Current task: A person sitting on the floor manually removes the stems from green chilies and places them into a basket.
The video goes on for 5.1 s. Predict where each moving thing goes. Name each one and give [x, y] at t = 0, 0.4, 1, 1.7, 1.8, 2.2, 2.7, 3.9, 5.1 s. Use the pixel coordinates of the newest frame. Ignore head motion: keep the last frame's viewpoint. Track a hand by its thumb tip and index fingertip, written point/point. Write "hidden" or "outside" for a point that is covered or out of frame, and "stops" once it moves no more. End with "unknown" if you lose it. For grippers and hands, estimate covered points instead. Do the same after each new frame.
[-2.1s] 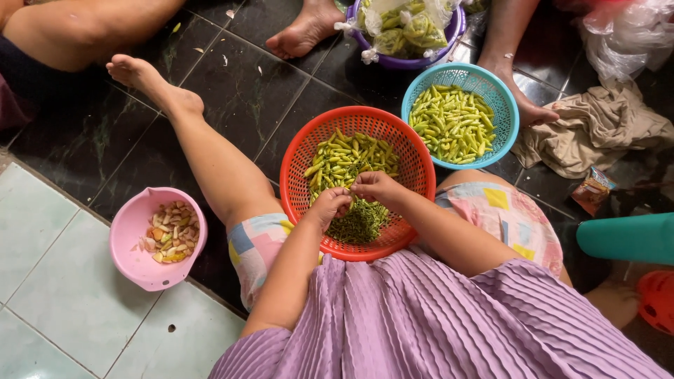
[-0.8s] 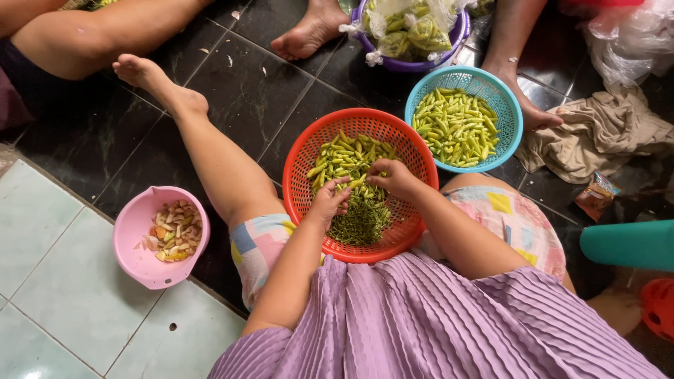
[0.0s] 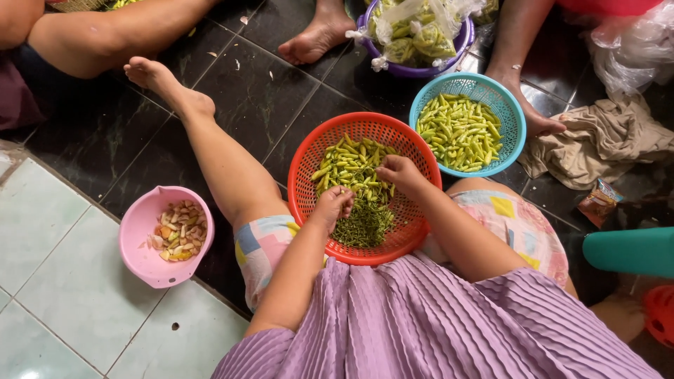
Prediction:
left hand: [351, 191]/[351, 193] [341, 188]/[349, 193] [341, 183]/[346, 192] [354, 190]/[351, 192] [360, 196]/[355, 195] [358, 194]/[354, 196] [354, 192]/[356, 194] [352, 189]/[349, 188] [338, 184]/[342, 189]
right hand: [379, 171]/[383, 176] [379, 191]/[384, 195] [375, 183]/[374, 180] [360, 187]/[365, 188] [353, 188]/[361, 193] [354, 184]/[363, 191] [380, 158]/[386, 166] [355, 195]/[357, 193] [357, 202]/[358, 204]

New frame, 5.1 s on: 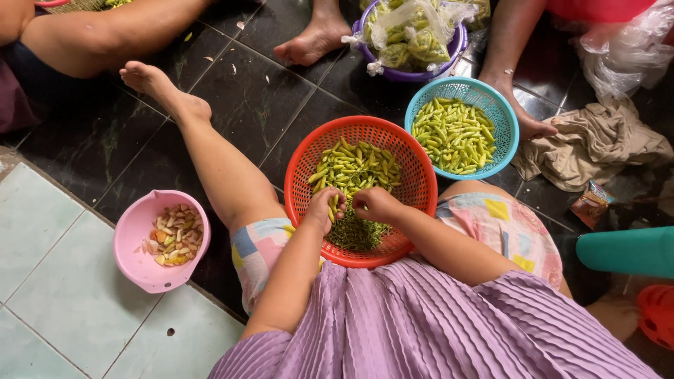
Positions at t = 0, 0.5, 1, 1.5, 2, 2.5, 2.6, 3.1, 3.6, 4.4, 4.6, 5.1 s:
left hand: [336, 188]/[340, 193] [347, 194]/[348, 191] [347, 193]/[346, 192] [347, 191]/[346, 192] [348, 189]/[348, 191] [349, 194]/[347, 193] [351, 196]/[347, 194] [350, 195]/[348, 196] [346, 190]/[352, 188] [356, 202]/[353, 201] stops
right hand: [355, 206]/[356, 208] [359, 167]/[360, 168] [356, 168]/[358, 169] [370, 162]/[371, 164] [360, 199]/[363, 203] [362, 194]/[362, 199] [363, 192]/[363, 197] [360, 182]/[365, 190] [363, 184]/[363, 188] [354, 194]/[352, 196] [354, 198]/[353, 199] [361, 183]/[364, 186]

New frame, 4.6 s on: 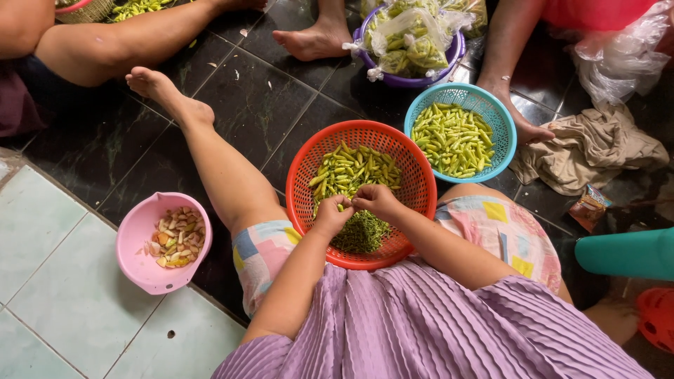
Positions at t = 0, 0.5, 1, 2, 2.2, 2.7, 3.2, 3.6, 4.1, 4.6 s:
handful of green chilies: [340, 208] [342, 209] [341, 211] [334, 210] [334, 211] [336, 214] [336, 215] [338, 217] [333, 210] [380, 163]
left hand: [355, 207]/[354, 206] [355, 209]/[353, 209] [349, 195]/[348, 196] [343, 194]/[340, 194] [339, 194]/[342, 192] [342, 198]/[341, 196] [340, 192]/[341, 197] [346, 198]/[343, 200] [336, 191]/[334, 194] [366, 135]/[384, 145]
right hand: [355, 202]/[353, 203] [362, 187]/[364, 190] [359, 184]/[360, 187] [371, 225]/[366, 224] [374, 198]/[372, 199] [367, 185]/[370, 184] [358, 198]/[359, 198] [356, 194]/[362, 198] [360, 219]/[359, 216] [377, 183]/[379, 186]

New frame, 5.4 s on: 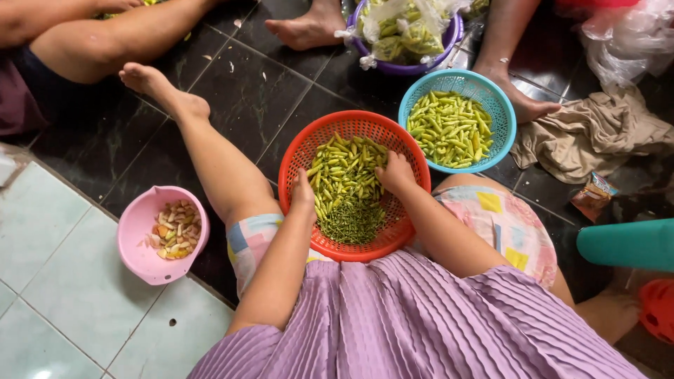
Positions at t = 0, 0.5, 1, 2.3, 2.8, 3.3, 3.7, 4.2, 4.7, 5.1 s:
left hand: [301, 165]/[306, 170] [318, 161]/[310, 170] [327, 157]/[318, 165] [322, 159]/[317, 172] [324, 151]/[319, 163] [315, 155]/[317, 163] [334, 171]/[329, 186] [260, 185]/[247, 184] [290, 186]/[268, 181] [289, 184]/[267, 177]
right hand: [378, 167]/[390, 154] [355, 160]/[373, 148] [334, 167]/[357, 154] [341, 173]/[365, 162] [333, 174]/[338, 157] [358, 156]/[364, 139] [346, 173]/[344, 153] [386, 168]/[386, 159] [401, 165]/[401, 140] [408, 162]/[404, 129]

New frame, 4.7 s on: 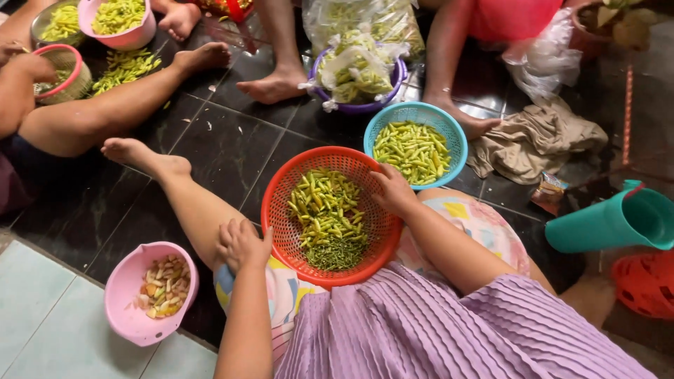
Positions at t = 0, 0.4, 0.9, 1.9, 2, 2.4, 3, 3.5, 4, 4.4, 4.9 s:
left hand: [271, 229]/[249, 227] [269, 227]/[247, 223] [269, 232]/[256, 220] [272, 231]/[262, 217] [271, 231]/[262, 218] [276, 227]/[259, 221] [286, 228]/[254, 208] [285, 223]/[253, 202] [285, 224]/[253, 203] [304, 220]/[285, 198] [319, 217]/[317, 218]
right hand: [373, 195]/[369, 172] [380, 191]/[371, 162] [363, 185]/[354, 163] [357, 181]/[345, 174] [370, 162]/[359, 153] [410, 158]/[418, 148] [289, 155]/[288, 111] [316, 196]/[309, 180] [321, 196]/[325, 196] [329, 199]/[331, 196] [318, 217]/[321, 217]

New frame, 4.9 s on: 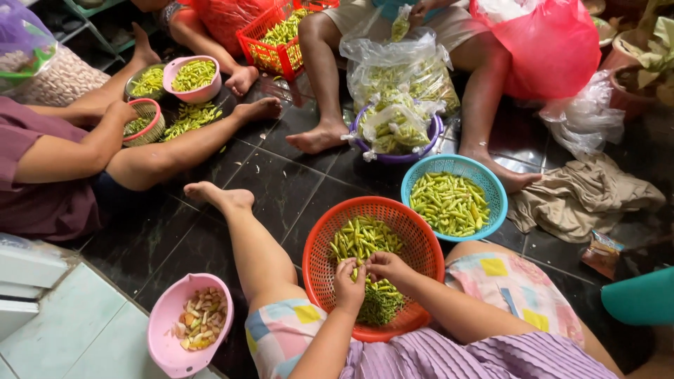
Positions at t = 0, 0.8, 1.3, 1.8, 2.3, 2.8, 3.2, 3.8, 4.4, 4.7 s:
red plastic crate of green chilies: [282, 35] [282, 35] [282, 35] [282, 35] [298, 111] [283, 127] [278, 129] [289, 128] [301, 135] [300, 140]
left hand: [364, 266]/[361, 267] [370, 270]/[365, 271] [369, 269]/[364, 268] [279, 190]/[271, 207] [303, 164]/[288, 178] [279, 209]/[262, 216] [274, 211]/[254, 204] [281, 215]/[265, 206] [297, 230]/[281, 217] [304, 224]/[286, 207]
right hand: [363, 266]/[366, 266] [370, 261]/[372, 265] [369, 258]/[375, 263] [441, 209]/[454, 193] [406, 193]/[409, 180] [355, 144]/[363, 142] [347, 171]/[353, 146] [358, 184]/[374, 156] [370, 191]/[375, 165] [371, 193]/[377, 170]

